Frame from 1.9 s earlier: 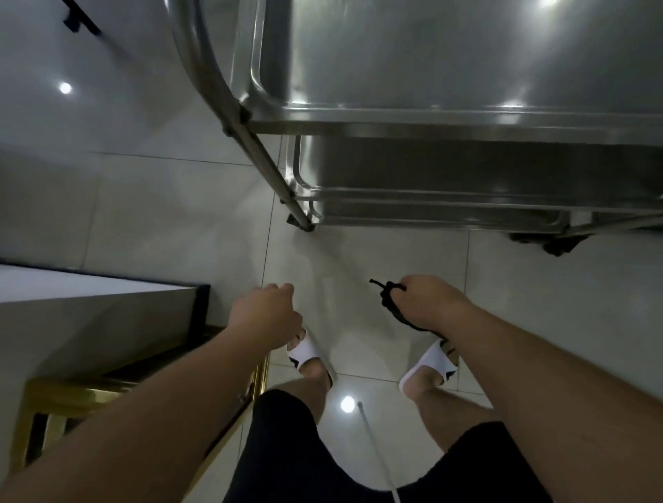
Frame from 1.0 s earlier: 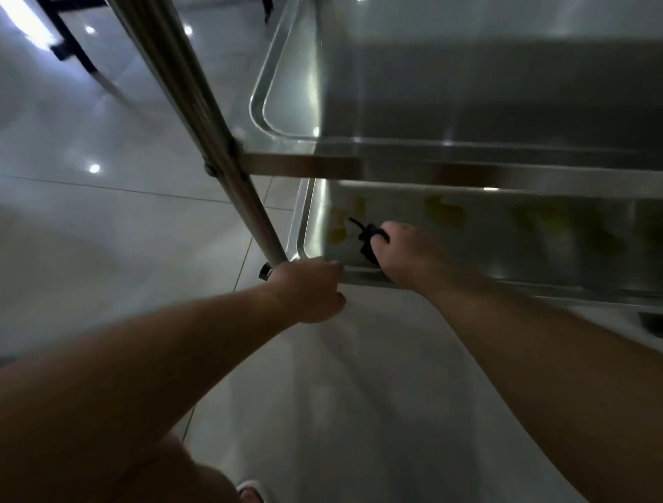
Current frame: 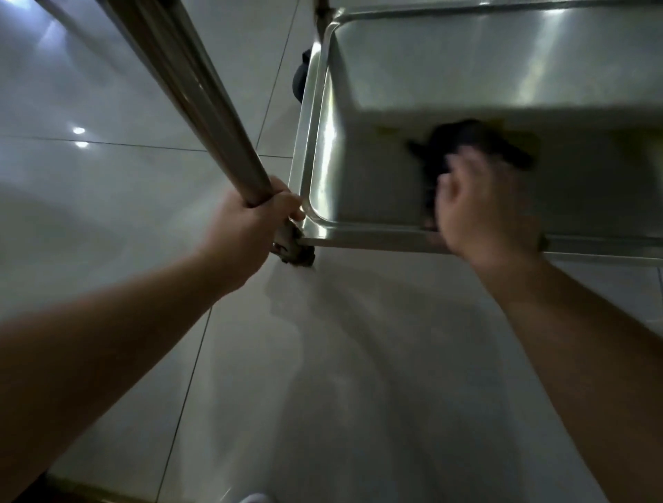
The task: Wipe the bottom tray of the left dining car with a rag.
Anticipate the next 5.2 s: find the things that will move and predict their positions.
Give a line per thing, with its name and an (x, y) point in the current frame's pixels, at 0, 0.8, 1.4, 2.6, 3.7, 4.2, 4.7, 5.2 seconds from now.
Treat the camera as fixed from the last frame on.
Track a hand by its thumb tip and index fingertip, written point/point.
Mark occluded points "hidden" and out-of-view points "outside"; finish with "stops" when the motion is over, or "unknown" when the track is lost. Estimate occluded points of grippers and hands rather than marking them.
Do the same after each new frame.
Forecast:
black rag: (464, 150) (381, 70) (312, 166) (500, 89) (565, 205) outside outside outside
left hand: (295, 202)/(297, 210) (296, 205)/(294, 216) (294, 205)/(293, 219) (290, 209)/(289, 222) (325, 338)/(323, 337) (503, 237)/(505, 215) (566, 209)/(523, 171) (565, 208)/(524, 169)
right hand: (448, 176)/(454, 159) (359, 83)/(369, 66) (297, 199)/(282, 173) (480, 107)/(483, 107) (554, 241)/(523, 211) outside outside outside

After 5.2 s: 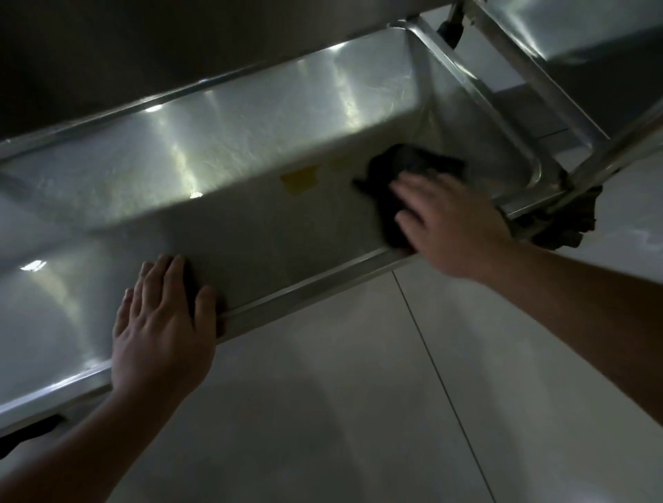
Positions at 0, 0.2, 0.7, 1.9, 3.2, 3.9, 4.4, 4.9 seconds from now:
black rag: (406, 181) (401, 178) (296, 161) (445, 172) (277, 150) (176, 245) (207, 287) (470, 180)
left hand: (207, 287)/(177, 257) (211, 289)/(176, 257) (215, 294)/(180, 256) (215, 294)/(176, 256) (175, 298)/(159, 272) (34, 356)/(2, 325) (38, 353)/(0, 325) (42, 351)/(0, 324)
right hand: (400, 211)/(398, 186) (417, 201)/(399, 182) (284, 190)/(278, 174) (442, 190)/(440, 166) (263, 174)/(273, 153) (187, 281)/(179, 256) (204, 340)/(201, 304) (472, 199)/(501, 191)

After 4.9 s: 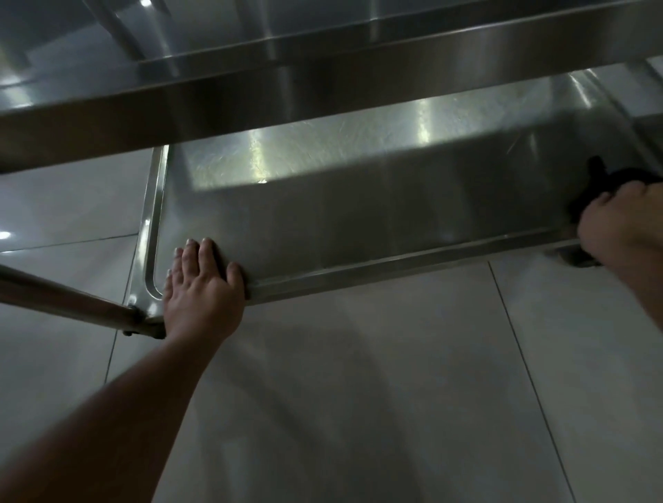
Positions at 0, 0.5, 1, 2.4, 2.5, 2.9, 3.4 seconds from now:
black rag: (606, 189) (363, 260) (404, 467) hidden hidden hidden hidden
left hand: (230, 260)/(200, 235) (244, 266)/(222, 240) (305, 467)/(294, 411) unknown
right hand: (607, 205)/(635, 203) (359, 283)/(372, 274) (420, 460)/(443, 467) unknown

